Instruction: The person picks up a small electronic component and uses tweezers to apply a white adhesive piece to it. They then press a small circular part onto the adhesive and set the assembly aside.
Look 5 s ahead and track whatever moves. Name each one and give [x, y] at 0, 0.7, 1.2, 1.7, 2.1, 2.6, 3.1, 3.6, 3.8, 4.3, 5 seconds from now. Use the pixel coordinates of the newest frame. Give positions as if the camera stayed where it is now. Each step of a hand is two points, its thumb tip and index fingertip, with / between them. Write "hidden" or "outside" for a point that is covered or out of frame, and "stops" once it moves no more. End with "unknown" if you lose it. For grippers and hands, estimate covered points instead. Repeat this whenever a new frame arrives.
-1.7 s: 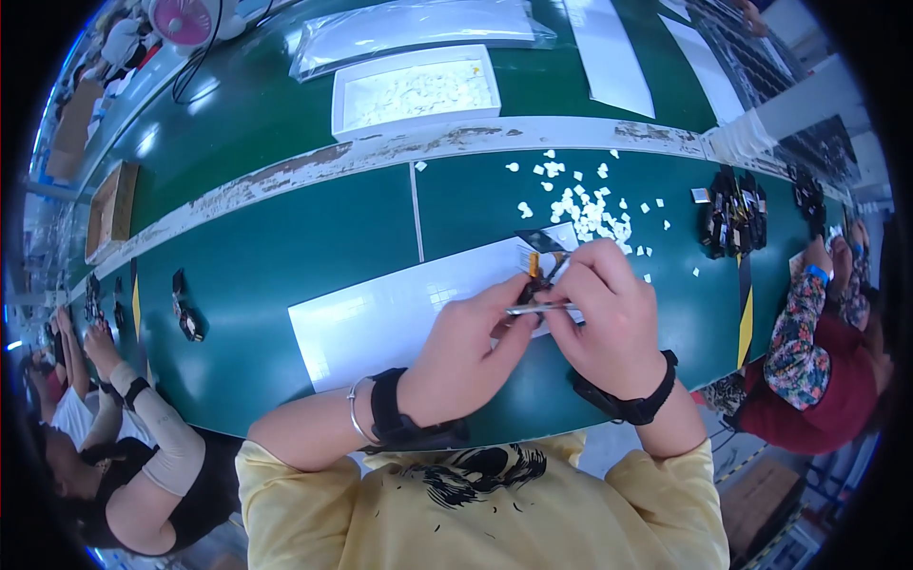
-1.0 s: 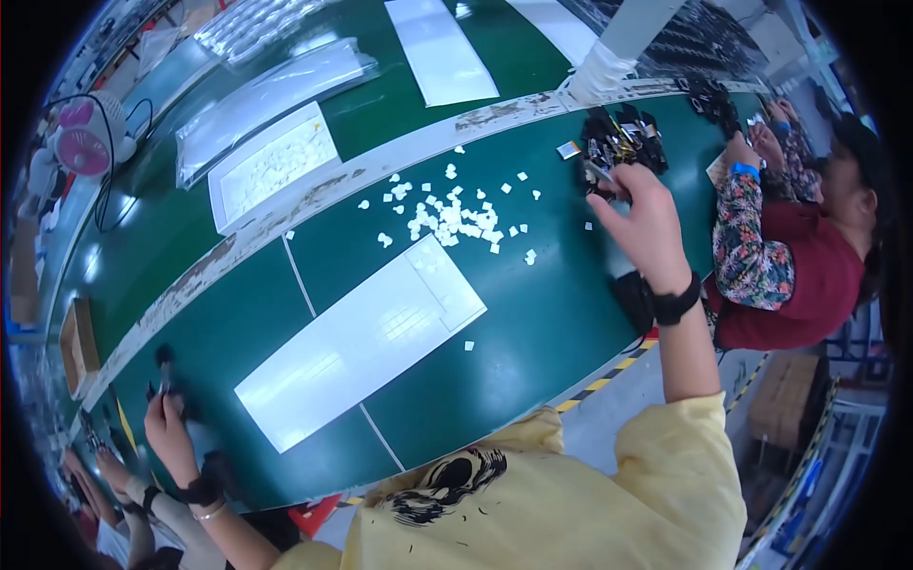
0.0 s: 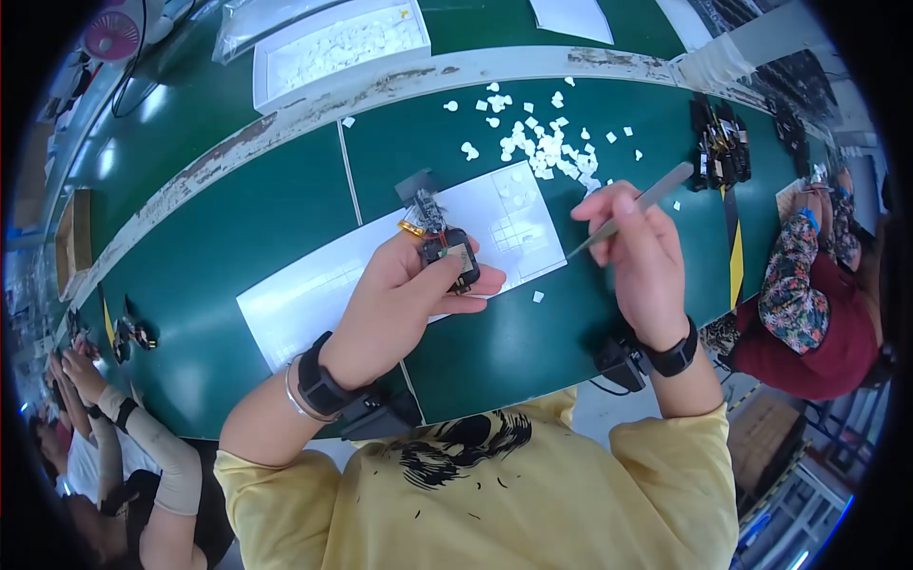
metal tweezers: [632, 211] [630, 232] [602, 227] [608, 261] [583, 287] [529, 323] [556, 313] [558, 313] [556, 311] [592, 290] [589, 277]
black electronic component with battery: [445, 245] [454, 245] [457, 245] [483, 254] [472, 263] [464, 246] [467, 256] stops
small white adhesive piece: hidden hidden hidden [505, 265] [475, 270] [462, 252] [464, 258] [465, 260] [463, 257] [467, 260] hidden
left hand: [458, 251]/[477, 245] [445, 253]/[474, 250] [452, 260]/[481, 245] [466, 285]/[501, 232] [465, 293]/[495, 226] [463, 280]/[485, 214] [462, 285]/[492, 221] [464, 290]/[490, 220] [462, 285]/[492, 225] [466, 290]/[487, 210] [462, 282]/[481, 202]
right hand: [616, 208]/[584, 219] [583, 233]/[590, 218] [570, 238]/[576, 222] [588, 261]/[602, 246] [558, 299]/[585, 276] [516, 313]/[519, 312] [530, 310]/[551, 307] [530, 305]/[545, 303] [531, 301]/[545, 300] [566, 294]/[586, 280] [570, 278]/[586, 268]

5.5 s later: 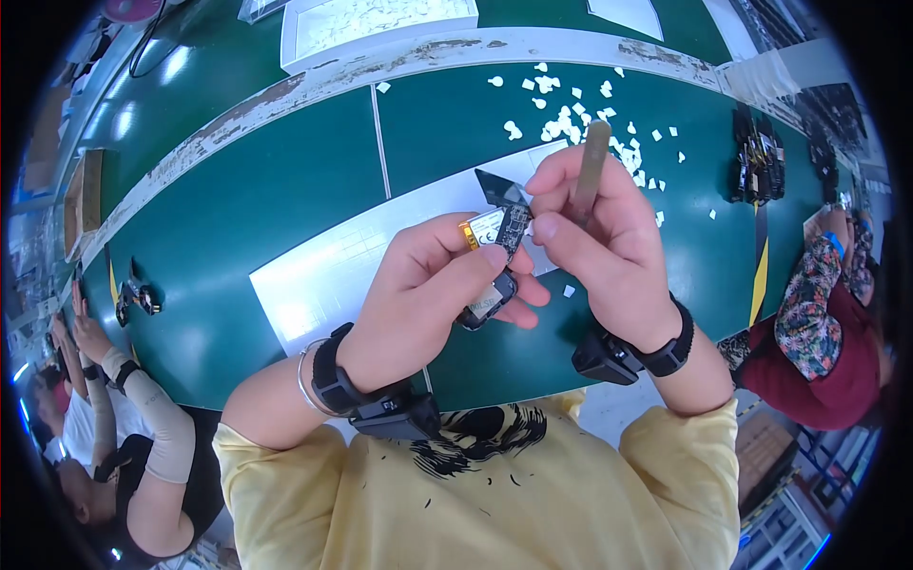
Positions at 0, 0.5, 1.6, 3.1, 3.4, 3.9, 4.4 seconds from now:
metal tweezers: [589, 174] [610, 222] [617, 253] [711, 156] [697, 175] [650, 234] [629, 205]
black electronic component with battery: [495, 264] [480, 242] [502, 245] [145, 282] [159, 287] stops
black electronic component with battery: hidden hidden hidden [718, 159] [659, 175] [473, 236] [482, 228]
left hand: [494, 248]/[524, 257] [497, 243]/[515, 242] [509, 256]/[540, 235] [141, 302]/[148, 295] [183, 277]/[188, 242] [472, 246]/[496, 241] [484, 241]/[501, 216]
right hand: [546, 220]/[538, 185] [538, 258]/[552, 239] [544, 262]/[540, 242] [711, 183]/[726, 177] [673, 186]/[685, 169] [609, 253]/[590, 236] [609, 207]/[602, 198]

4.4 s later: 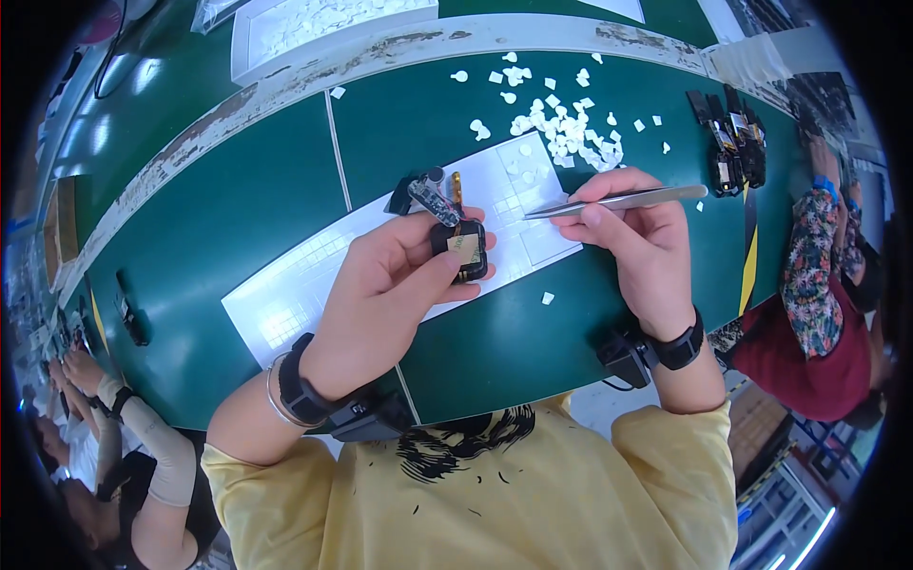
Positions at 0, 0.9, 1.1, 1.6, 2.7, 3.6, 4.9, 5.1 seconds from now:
metal tweezers: [616, 202] [631, 220] [630, 221] [614, 263] [597, 298] [576, 322] [560, 218] [593, 238]
black electronic component with battery: [456, 237] [462, 238] [462, 238] [502, 258] [489, 250] [496, 256] [471, 302] [464, 304]
small white adhesive piece: hidden hidden hidden [489, 274] [472, 256] [476, 258] hidden hidden
left hand: [459, 252]/[477, 221] [457, 257]/[482, 218] [455, 257]/[480, 217] [485, 290]/[516, 224] [487, 290]/[504, 206] [490, 295]/[514, 209] [485, 284]/[512, 298] [476, 274]/[506, 295]
right hand: [594, 205]/[587, 195] [601, 223]/[608, 210] [600, 225]/[607, 213] [598, 270]/[618, 250] [561, 301]/[584, 284] [552, 314]/[565, 318] [525, 261]/[515, 238] [531, 265]/[530, 250]

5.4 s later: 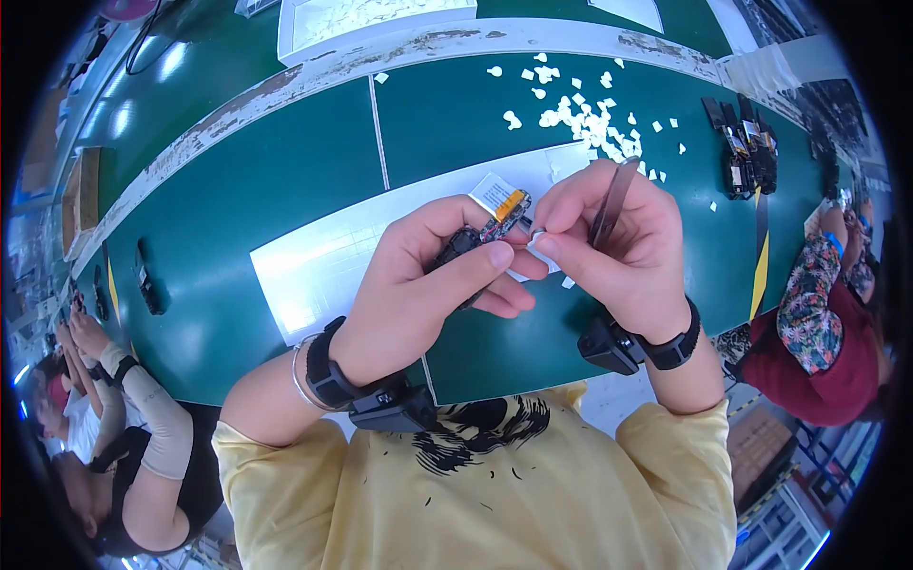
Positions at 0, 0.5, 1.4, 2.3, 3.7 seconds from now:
metal tweezers: [612, 205] [559, 292] [598, 273] [588, 290] [702, 224]
black electronic component with battery: [482, 239] [493, 245] [511, 262] [524, 247] [292, 206]
left hand: [501, 244]/[520, 241] [511, 249]/[525, 234] [487, 264]/[529, 218] [502, 271]/[549, 228] [254, 233]/[271, 216]
right hand: [547, 247]/[556, 223] [534, 253]/[545, 237] [535, 261]/[526, 243] [549, 238]/[545, 226] [685, 220]/[701, 200]

